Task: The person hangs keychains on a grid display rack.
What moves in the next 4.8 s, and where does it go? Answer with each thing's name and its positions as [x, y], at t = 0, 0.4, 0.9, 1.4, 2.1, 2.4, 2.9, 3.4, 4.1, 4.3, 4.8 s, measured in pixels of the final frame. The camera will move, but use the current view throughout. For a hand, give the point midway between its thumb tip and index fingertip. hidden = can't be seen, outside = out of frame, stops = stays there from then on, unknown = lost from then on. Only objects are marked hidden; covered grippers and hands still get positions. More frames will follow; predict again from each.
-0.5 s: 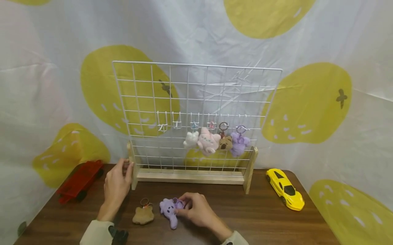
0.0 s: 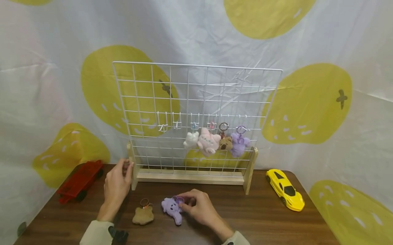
purple long-eared plush keychain: [171, 208] [168, 210] [169, 208] [181, 190] [178, 171] [178, 160] [177, 151] [178, 151] [176, 142] stops
right hand: [182, 197] [178, 204] [180, 198] [185, 180] [181, 155] [181, 143] [180, 135] [182, 133] [182, 146] [181, 159] [161, 190]

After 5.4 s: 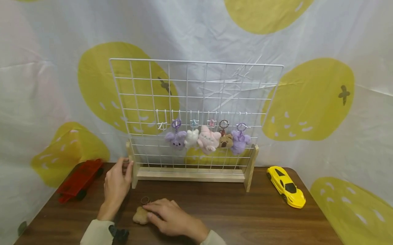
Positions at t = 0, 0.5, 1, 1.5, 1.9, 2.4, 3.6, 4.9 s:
flat brown plush keychain: [142, 215] [144, 218] [146, 215] [154, 191] [168, 188] [170, 182] [173, 171] [162, 140]
right hand: [150, 206] [158, 212] [161, 211] [167, 190] [172, 178] [175, 175] [179, 162] [166, 131]

